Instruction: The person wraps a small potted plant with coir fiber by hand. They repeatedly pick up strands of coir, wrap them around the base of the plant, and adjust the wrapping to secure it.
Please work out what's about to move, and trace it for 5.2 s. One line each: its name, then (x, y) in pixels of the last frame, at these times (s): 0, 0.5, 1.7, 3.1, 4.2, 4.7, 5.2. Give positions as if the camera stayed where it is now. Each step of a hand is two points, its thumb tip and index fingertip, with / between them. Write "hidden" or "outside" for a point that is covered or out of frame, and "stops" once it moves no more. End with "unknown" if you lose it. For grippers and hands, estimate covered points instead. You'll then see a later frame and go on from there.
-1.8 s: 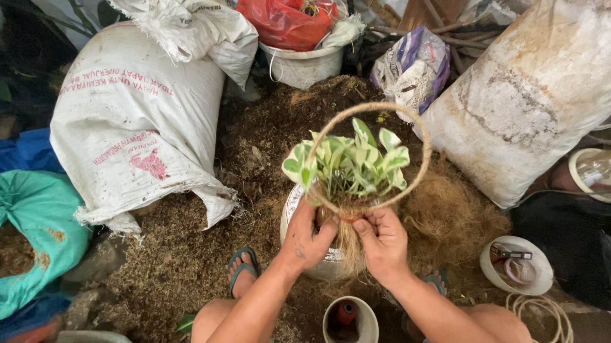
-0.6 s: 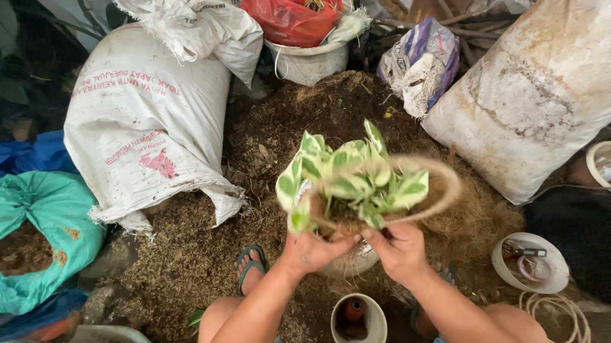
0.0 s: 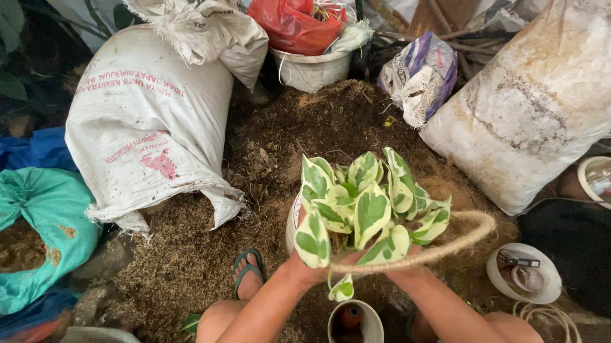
variegated plant with coir-wrapped base and twine hoop: (365, 217) (349, 203) (287, 183) (312, 190) (305, 187) (324, 197) (317, 188)
left hand: (375, 258)/(367, 211) (366, 257)/(333, 192) (313, 197)/(302, 182) (323, 218)/(338, 204) (339, 214)/(302, 199) (342, 234)/(342, 208) (341, 226)/(340, 210)
right hand: (367, 230)/(364, 223) (368, 231)/(363, 225) (336, 259)/(335, 249) (357, 220)/(352, 214) (333, 287)/(330, 284) (364, 214)/(360, 212) (387, 216)/(383, 218)

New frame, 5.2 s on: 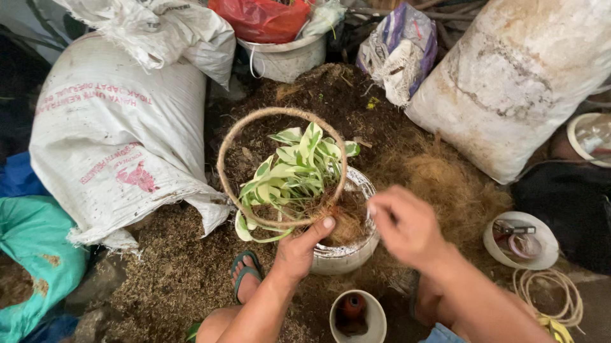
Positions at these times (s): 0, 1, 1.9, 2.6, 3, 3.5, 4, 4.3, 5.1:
variegated plant with coir-wrapped base and twine hoop: (300, 186) (306, 192) (294, 181) (298, 187) (307, 186) (296, 182) (313, 190) (291, 182) (315, 196)
left hand: (327, 222)/(325, 205) (302, 207)/(324, 195) (311, 205)/(323, 191) (313, 213)/(323, 197) (332, 217)/(330, 203) (322, 205)/(319, 192) (323, 215)/(336, 213) (318, 209)/(310, 189) (309, 212)/(328, 205)
right hand: (372, 207)/(369, 209) (349, 206)/(344, 200) (324, 255)/(319, 252) (325, 250)/(321, 241) (381, 204)/(377, 203) (323, 279)/(321, 276) (369, 180)/(365, 179) (324, 269)/(321, 268) (368, 192)/(365, 193)

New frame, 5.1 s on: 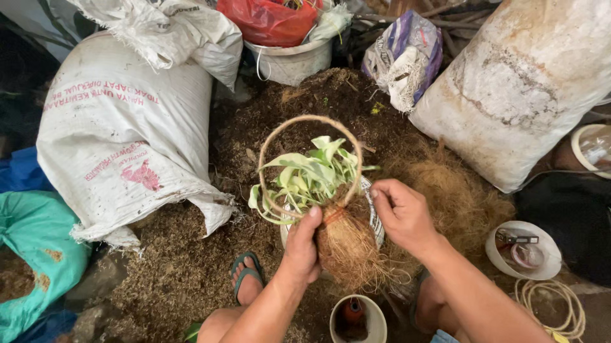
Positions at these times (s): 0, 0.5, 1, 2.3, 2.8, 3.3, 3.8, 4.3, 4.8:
variegated plant with coir-wrapped base and twine hoop: (321, 195) (306, 190) (314, 194) (335, 183) (332, 176) (318, 172) (311, 171) (325, 185) (337, 188)
left hand: (315, 210)/(334, 204) (312, 219)/(323, 201) (319, 233)/(332, 211) (359, 235)/(328, 184) (340, 224)/(318, 180) (335, 218)/(303, 176) (335, 223)/(314, 187) (334, 238)/(325, 185) (338, 247)/(331, 193)
right hand: (374, 193)/(371, 194) (382, 189)/(382, 187) (356, 207)/(351, 208) (384, 199)/(382, 199) (395, 241)/(389, 251) (394, 266)/(383, 269) (412, 201)/(405, 197) (387, 191)/(379, 191) (361, 203)/(351, 196)

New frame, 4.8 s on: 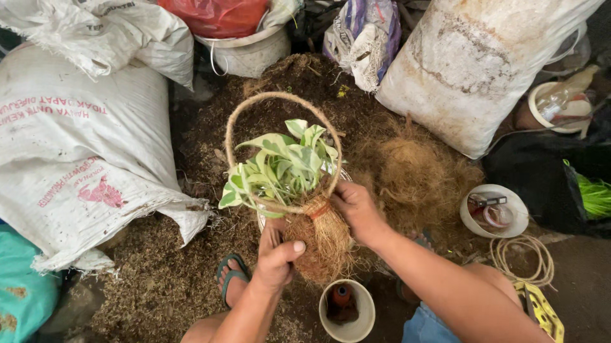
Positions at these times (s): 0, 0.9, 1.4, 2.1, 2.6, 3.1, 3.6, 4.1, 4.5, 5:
variegated plant with coir-wrapped base and twine hoop: (294, 186) (275, 189) (279, 195) (238, 185) (271, 194) (262, 192) (235, 193) (254, 205) (246, 198) (241, 208)
left hand: (300, 248)/(290, 191) (284, 220)/(288, 197) (279, 236)/(291, 199) (269, 197)/(271, 203) (287, 219)/(291, 215) (287, 211)/(277, 195) (260, 200)/(271, 198) (266, 220)/(288, 200) (293, 216)/(291, 209) (276, 213)/(287, 194)
right hand: (325, 197)/(314, 191) (348, 191)/(348, 191) (369, 173)/(384, 184) (302, 273)/(297, 273) (316, 205)/(315, 196) (339, 204)/(335, 202) (292, 291)/(289, 288) (322, 204)/(316, 207) (316, 257)/(313, 257) (306, 250)/(304, 252)

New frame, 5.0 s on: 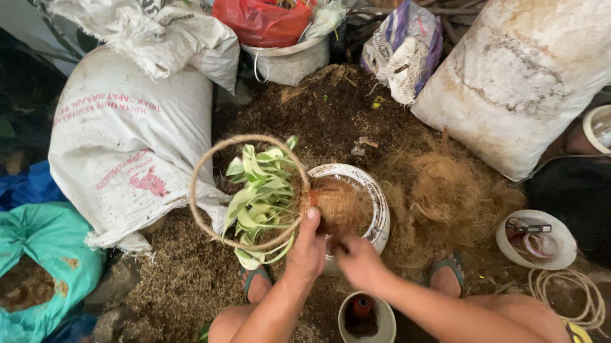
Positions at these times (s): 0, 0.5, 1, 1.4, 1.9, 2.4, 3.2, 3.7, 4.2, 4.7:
variegated plant with coir-wrapped base and twine hoop: (281, 202) (314, 201) (288, 195) (310, 195) (289, 191) (306, 198) (332, 193) (354, 170) (346, 184) (363, 241)
left hand: (313, 210)/(324, 194) (344, 232)/(346, 216) (320, 209)/(324, 202) (325, 218)/(339, 209) (321, 207)/(330, 202) (318, 213)/(335, 209) (364, 247)/(356, 220) (383, 247)/(335, 191) (358, 232)/(344, 196) (361, 252)/(354, 208)
right hand: (335, 250)/(332, 252) (379, 184)/(374, 183) (334, 272)/(331, 268) (369, 184)/(364, 183) (333, 274)/(329, 272) (374, 187)/(369, 185) (378, 213)/(361, 205) (381, 195)/(370, 181) (373, 235)/(360, 202) (352, 244)/(337, 209)

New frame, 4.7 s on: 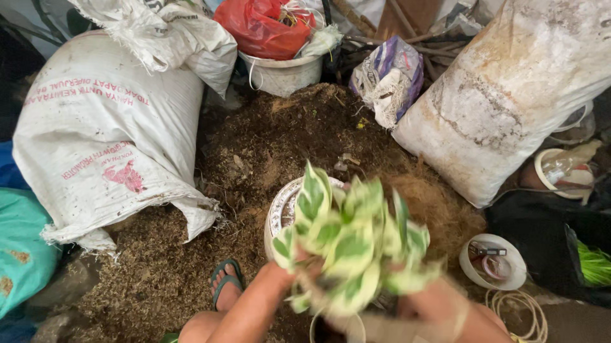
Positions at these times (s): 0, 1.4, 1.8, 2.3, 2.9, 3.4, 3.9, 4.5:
variegated plant with coir-wrapped base and twine hoop: (351, 248) (372, 215) (369, 213) (364, 208) (349, 201) (313, 175) (319, 184) (287, 170)
left hand: (348, 259)/(344, 217) (363, 264)/(347, 219) (363, 259)/(348, 221) (361, 259)/(345, 222) (354, 249)/(339, 208) (322, 223)/(306, 194) (336, 237)/(298, 199) (311, 219)/(282, 191)
right hand: (341, 249)/(329, 216) (415, 191)/(425, 184) (415, 194)/(425, 185) (418, 189)/(422, 177) (439, 210)/(454, 177) (333, 230)/(335, 188) (338, 233)/(334, 206) (360, 223)/(359, 194)

